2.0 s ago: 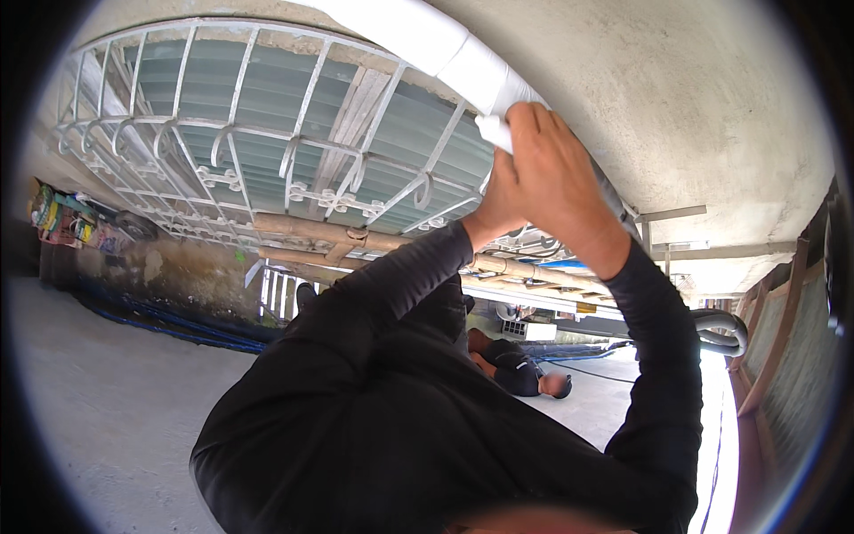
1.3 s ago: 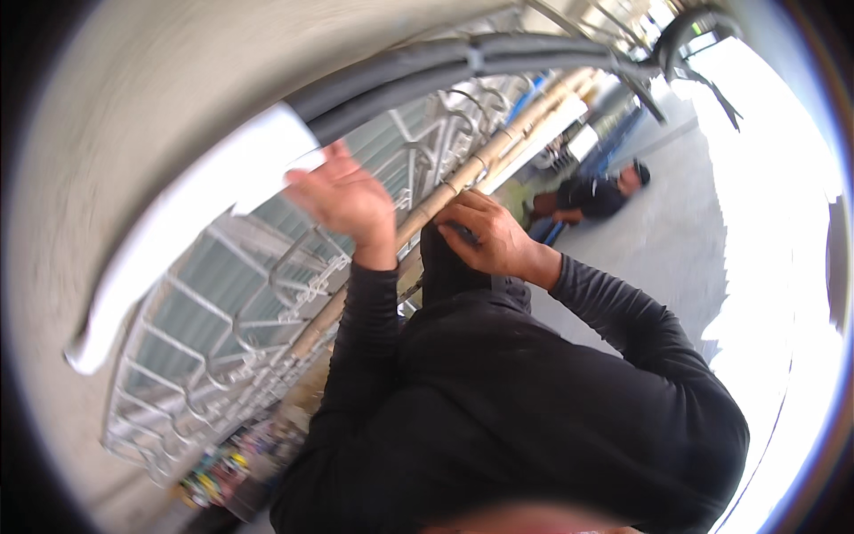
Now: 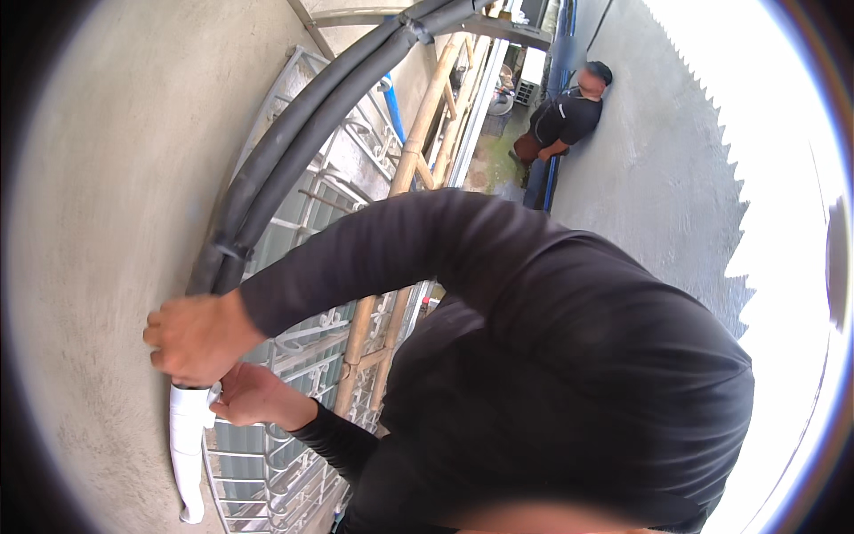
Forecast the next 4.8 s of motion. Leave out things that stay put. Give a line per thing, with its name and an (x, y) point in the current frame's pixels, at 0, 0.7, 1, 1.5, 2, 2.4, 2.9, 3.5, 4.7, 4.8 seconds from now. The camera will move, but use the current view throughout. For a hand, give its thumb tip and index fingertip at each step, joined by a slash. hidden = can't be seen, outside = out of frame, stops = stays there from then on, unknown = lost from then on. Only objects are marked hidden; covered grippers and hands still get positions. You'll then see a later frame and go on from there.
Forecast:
roll of white wrapping tape: (211, 405) (171, 374) (154, 359) (140, 395) (209, 407) (178, 388) (139, 360) (218, 392) (176, 366) (207, 376)
left hand: (206, 407)/(194, 379) (183, 361)/(180, 340) (180, 378)/(174, 349) (165, 342)/(167, 346) (193, 347)/(188, 352) (178, 339)/(169, 317) (171, 350)/(169, 327) (196, 301)/(193, 318) (175, 309)/(178, 309) (192, 293)/(191, 306)
right hand: (176, 377)/(180, 358) (179, 386)/(190, 384) (168, 380)/(164, 362) (166, 420)/(158, 391) (209, 396)/(203, 393) (161, 374)/(178, 366) (164, 396)/(153, 363) (215, 387)/(209, 380) (200, 381)/(178, 360) (214, 377)/(201, 371)

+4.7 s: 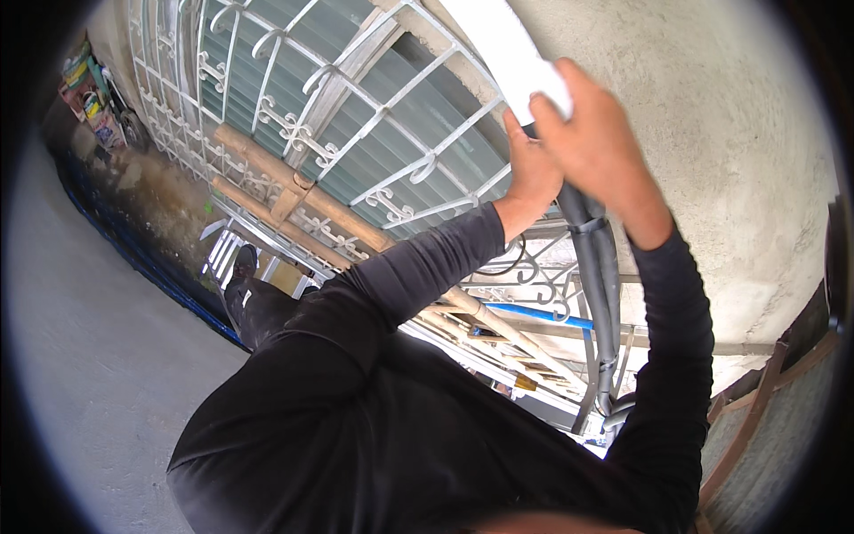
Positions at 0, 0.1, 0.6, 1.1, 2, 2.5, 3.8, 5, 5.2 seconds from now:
roll of white wrapping tape: (555, 91) (517, 103) (556, 96) (587, 93) (500, 128) hidden (537, 169) (545, 168) (525, 165)
left hand: (569, 123)/(550, 107) (569, 150)/(547, 126) (521, 116)/(538, 119) (533, 114)/(545, 112) (549, 180)/(539, 155) (534, 124)/(557, 140) (542, 176)/(544, 167) (580, 214)/(566, 176) (574, 227)/(567, 196)
right hand: (527, 98)/(544, 86) (515, 114)/(524, 101) (564, 62)/(552, 72) (559, 73)/(552, 74) (511, 152)/(522, 144) (542, 91)/(517, 104) (550, 170)/(547, 160) (546, 172)/(557, 170) (532, 182)/(541, 165)

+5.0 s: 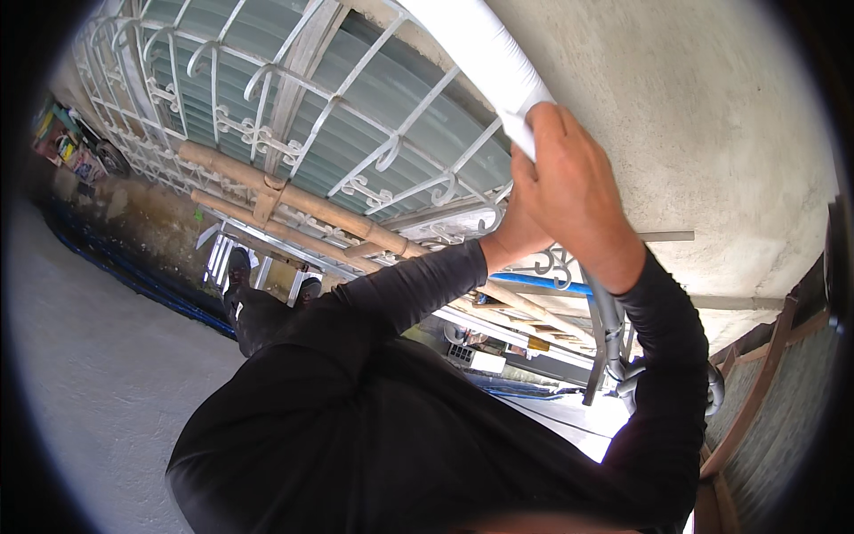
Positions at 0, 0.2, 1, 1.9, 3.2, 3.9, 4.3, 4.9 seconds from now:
roll of white wrapping tape: (522, 136) (500, 134) (554, 89) (504, 155) (593, 124) (522, 163) (568, 144) (628, 123)
left hand: (569, 180)/(549, 140) (565, 195)/(553, 162) (510, 132)/(539, 126) (550, 215)/(547, 187) (599, 181)/(584, 160) (578, 217)/(577, 199) (567, 139)/(584, 148) (597, 184)/(591, 177)
right hand: (523, 141)/(536, 137) (510, 153)/(518, 132) (553, 95)/(537, 94) (514, 177)/(523, 164) (557, 138)/(570, 127) (527, 199)/(533, 178) (570, 125)/(551, 137) (592, 116)/(592, 127)

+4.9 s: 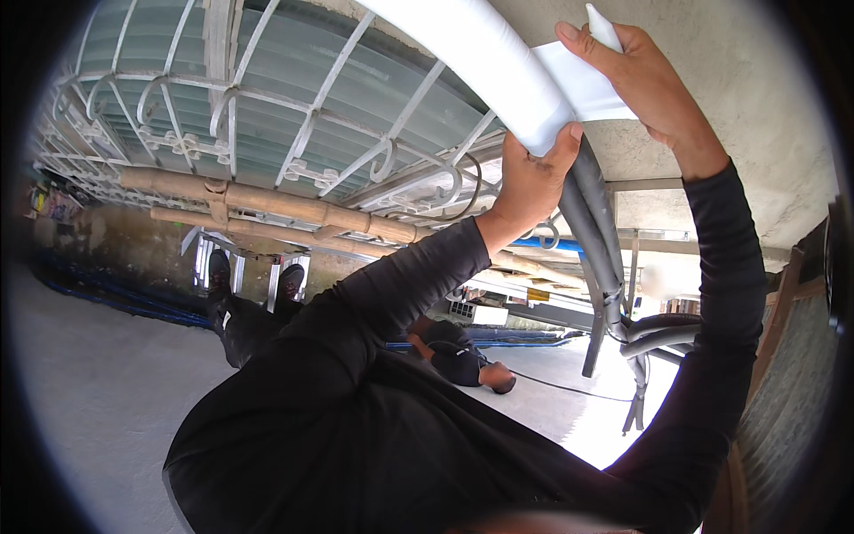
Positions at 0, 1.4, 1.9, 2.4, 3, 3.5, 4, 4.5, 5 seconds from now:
roll of white wrapping tape: (610, 51) (476, 146) (482, 143) (462, 139) (447, 139) (490, 136) (530, 67) (591, 118) (493, 161)
left hand: (576, 131)/(569, 122) (270, 123)/outside unknown
right hand: (557, 43)/(562, 59) (470, 153)/(497, 139) (474, 145)/(501, 132) (462, 153)/(495, 138) (468, 175)/(483, 155) (561, 121)/(558, 98) (538, 74)/(523, 71) (558, 132)/(568, 115) (512, 185)/(519, 171)

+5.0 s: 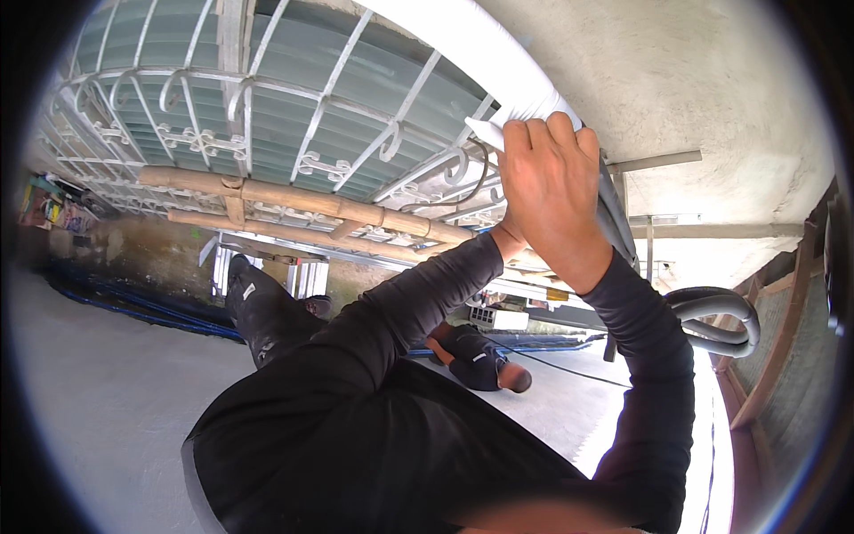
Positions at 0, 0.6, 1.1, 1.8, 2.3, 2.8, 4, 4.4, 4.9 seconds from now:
roll of white wrapping tape: (494, 135) (564, 97) (619, 71) (520, 141) (580, 114) (625, 95) hidden (622, 120) (568, 211)
left hand: (577, 200)/(574, 166) (560, 97)/(573, 102) (587, 124)/(565, 103) (581, 193)/(579, 172) (553, 124)/(566, 120) (594, 145)/(587, 136) (563, 123)/(575, 124) (592, 154)/(578, 133) (585, 209)/(581, 178)
right hand: (514, 157)/(519, 142) (551, 73)/(535, 80) (577, 67)/(575, 72) (536, 168)/(540, 145) (562, 95)/(544, 99) (582, 94)/(584, 90) (573, 95)/(562, 89) (593, 114)/(591, 108) (571, 225)/(583, 214)

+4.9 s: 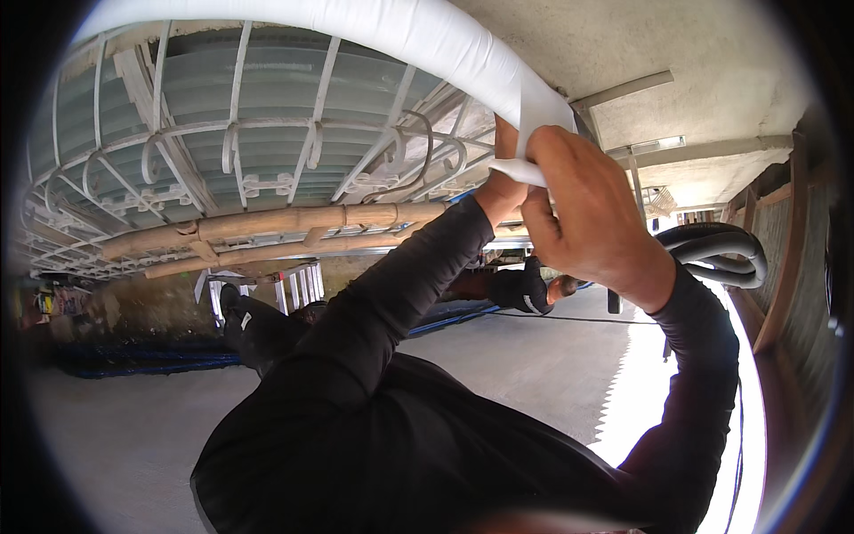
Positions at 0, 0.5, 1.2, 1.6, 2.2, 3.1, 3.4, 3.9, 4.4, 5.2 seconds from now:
roll of white wrapping tape: (526, 172) (436, 144) (466, 112) hidden hidden (533, 108) (493, 170) (439, 125) (482, 118) (562, 111)
left hand: (553, 158)/(540, 124) (424, 146)/(447, 128) (437, 91)/(433, 95) (540, 58)/(512, 49) (498, 54)/(469, 50) (459, 119)/(502, 58) (444, 103)/(497, 57) (517, 85)/(457, 119) (495, 62)/(474, 66) (469, 124)/(510, 65)
right hand: (534, 187)/(545, 173) (455, 164)/(475, 144) (468, 102)/(454, 88) (467, 97)/(464, 89) (477, 87)/(473, 83) (534, 122)/(555, 105) (508, 180)/(526, 169) (447, 132)/(459, 123) (480, 150)/(507, 137) (540, 134)/(549, 114)

